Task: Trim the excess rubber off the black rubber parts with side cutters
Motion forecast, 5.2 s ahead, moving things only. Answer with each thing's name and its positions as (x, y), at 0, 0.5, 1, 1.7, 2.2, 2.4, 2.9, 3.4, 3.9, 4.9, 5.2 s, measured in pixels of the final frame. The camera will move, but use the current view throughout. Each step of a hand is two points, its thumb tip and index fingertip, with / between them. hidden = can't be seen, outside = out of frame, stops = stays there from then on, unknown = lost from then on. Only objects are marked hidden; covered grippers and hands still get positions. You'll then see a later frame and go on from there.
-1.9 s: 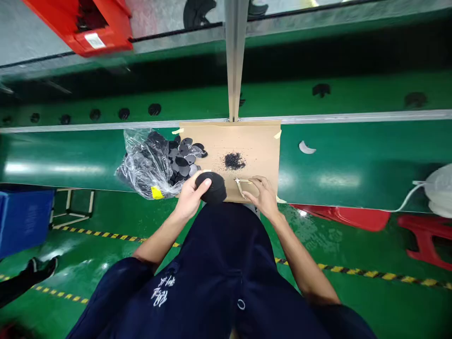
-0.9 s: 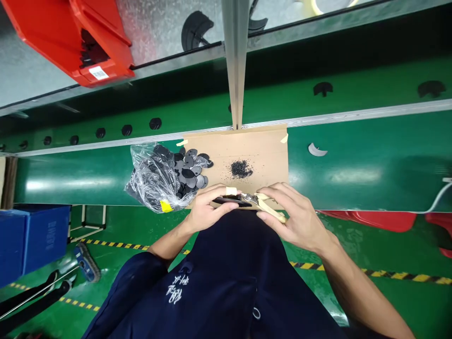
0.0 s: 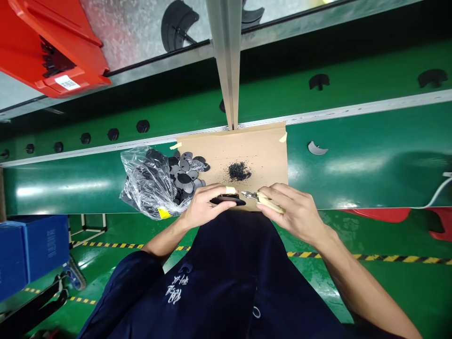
side cutters with cream handles: (263, 200) (261, 189) (265, 187) (276, 199) (261, 205) (261, 204) (262, 210) (259, 209) (260, 195) (254, 189) (245, 183)
black oval rubber part: (228, 201) (237, 192) (235, 188) (236, 204) (234, 208) (236, 206) (236, 211) (235, 211) (236, 200) (228, 195) (218, 184)
left hand: (237, 202)/(238, 192) (244, 193)/(247, 180) (241, 185)/(239, 179) (237, 204)/(239, 196) (240, 215)/(230, 203) (241, 209)/(239, 196) (240, 211)/(242, 200) (242, 215)/(242, 199) (241, 205)/(242, 187) (210, 181)/(231, 188) (224, 179)/(224, 180)
right hand: (258, 202)/(254, 191) (254, 189)/(258, 181) (253, 191)/(258, 179) (270, 198)/(260, 187) (260, 198)/(255, 193) (262, 197)/(258, 192) (261, 203)/(257, 195) (266, 201)/(258, 197) (263, 191)/(261, 185) (237, 190)/(242, 180) (236, 182)/(239, 174)

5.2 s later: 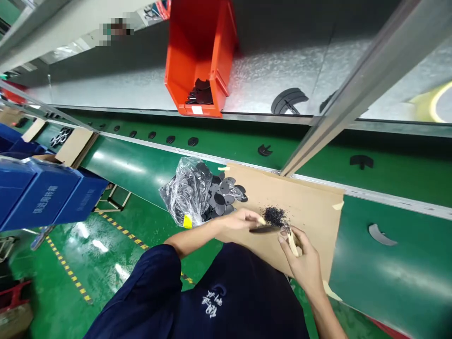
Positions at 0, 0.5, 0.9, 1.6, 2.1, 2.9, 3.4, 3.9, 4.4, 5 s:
side cutters with cream handles: (290, 240) (273, 253) (276, 253) (282, 257) stops
black oval rubber part: (265, 228) (233, 149) (222, 155) stops
black rubber part with stem: (264, 151) (264, 151) (262, 153) (264, 252) (278, 280) (278, 273) (275, 288) (282, 294) (286, 303) outside
small dark oval rubber piece: hidden hidden hidden (231, 211) (228, 206) (257, 255) hidden hidden hidden hidden
left hand: (269, 225)/(264, 224) (233, 148)/(234, 150) (265, 152)/(267, 149) (240, 211)/(236, 212) (231, 206)/(229, 210) (258, 260)/(261, 251) (273, 268)/(267, 263) (280, 281)/(274, 273) (286, 294)/(283, 271) outside
right hand: (280, 234)/(283, 226) (275, 252)/(274, 245) (277, 252)/(276, 242) (262, 245)/(264, 247) (273, 268)/(273, 264) (274, 267)/(274, 266) (276, 289)/(272, 275) (280, 285)/(281, 290) (286, 293)/(281, 293) (297, 333)/(288, 320)

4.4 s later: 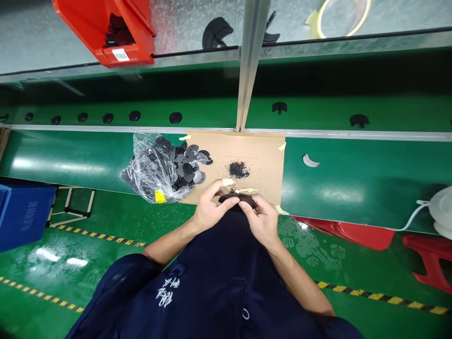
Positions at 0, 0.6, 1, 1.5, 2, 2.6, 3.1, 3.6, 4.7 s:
side cutters with cream handles: (244, 190) (244, 190) (244, 190) (241, 193) (249, 183) (260, 180) (255, 173) (257, 172) (232, 182)
black rubber part with stem: (237, 200) (241, 215) (242, 218) (211, 189) (219, 191) (238, 173) (234, 167) (234, 168) (241, 168)
left hand: (238, 196)/(237, 185) (248, 224)/(252, 204) (247, 222)/(252, 208) (213, 183)/(215, 180) (225, 191)/(226, 185) (242, 180)/(245, 169) (238, 174)/(240, 166) (240, 175)/(246, 162) (236, 172)/(242, 169)
right hand: (240, 198)/(240, 204) (246, 214)/(239, 208) (246, 216)/(239, 211) (237, 195)/(241, 188) (246, 185)/(246, 178) (255, 185)/(255, 171) (253, 175)/(250, 167) (254, 170)/(255, 163) (242, 174)/(235, 175)

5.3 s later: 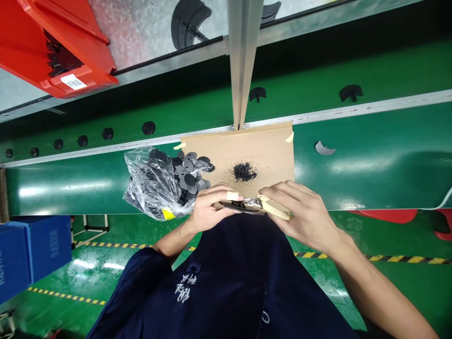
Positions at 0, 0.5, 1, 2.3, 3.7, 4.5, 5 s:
side cutters with cream handles: (267, 205) (266, 207) (266, 209) (267, 191) (258, 195) (284, 231) (284, 231)
black rubber part with stem: (240, 207) (240, 208) (243, 210) (248, 198) (175, 132) stops
layered crescent rubber part: (189, 23) (189, 23) (189, 23) (189, 23) (203, 20) (256, 241) (267, 250)
left hand: (243, 210)/(244, 198) (245, 212)/(245, 196) (242, 208)/(246, 198) (244, 200)/(247, 180) (198, 35)/(212, 35) (241, 253)/(242, 228) (241, 251)/(253, 231)
right hand: (265, 203)/(258, 194) (267, 201)/(262, 193) (268, 205)/(261, 195) (273, 188)/(267, 177) (263, 200)/(254, 189) (265, 256)/(264, 242) (283, 260)/(275, 251)

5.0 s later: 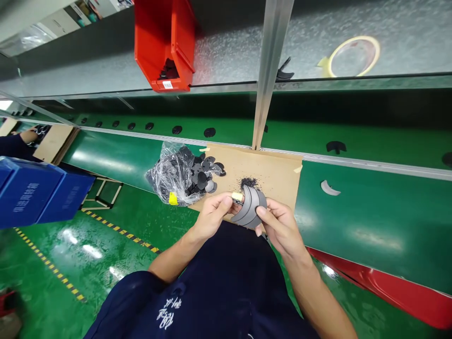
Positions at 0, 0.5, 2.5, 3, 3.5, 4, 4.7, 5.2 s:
side cutters with cream handles: (264, 234) (264, 234) (264, 234) (250, 222) (250, 224) (251, 227) (241, 221) (239, 221)
layered crescent rubber part: (249, 207) (249, 199) (236, 223) (232, 218) (229, 215) (242, 213) stops
left hand: (231, 195)/(242, 200) (243, 209)/(242, 193) unknown
right hand: (257, 204)/(254, 214) (256, 197)/(253, 208) (242, 211)/(239, 219) (248, 227)/(250, 215) unknown

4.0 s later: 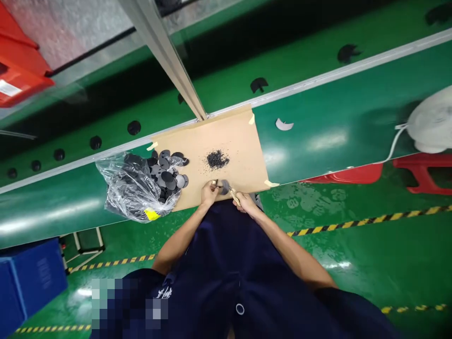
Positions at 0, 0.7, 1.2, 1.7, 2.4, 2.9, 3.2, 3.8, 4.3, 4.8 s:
side cutters with cream handles: (235, 197) (224, 195) (223, 196) (221, 196) (225, 196) (232, 201) (231, 198) (226, 196) stops
layered crescent rubber part: (223, 186) (222, 185) (223, 185) (221, 186) (226, 183) (229, 184) (219, 180) (219, 186) (220, 186) (207, 188)
left hand: (218, 185)/(217, 186) (219, 190)/(218, 188) (218, 191)/(218, 190) (218, 191)/(221, 187) (204, 184)/(206, 177) (230, 180)/(233, 180) (222, 180)/(220, 182) (219, 185)/(216, 191) (221, 187)/(219, 192) (208, 188)/(209, 189)
right hand: (233, 189)/(230, 196) (223, 187)/(221, 194) (219, 186)/(219, 194) (215, 193)/(217, 196) (226, 188)/(222, 195) (230, 192)/(227, 199) (229, 189)/(227, 197) (225, 189)/(223, 195) (225, 187)/(223, 196) (221, 188)/(224, 196)

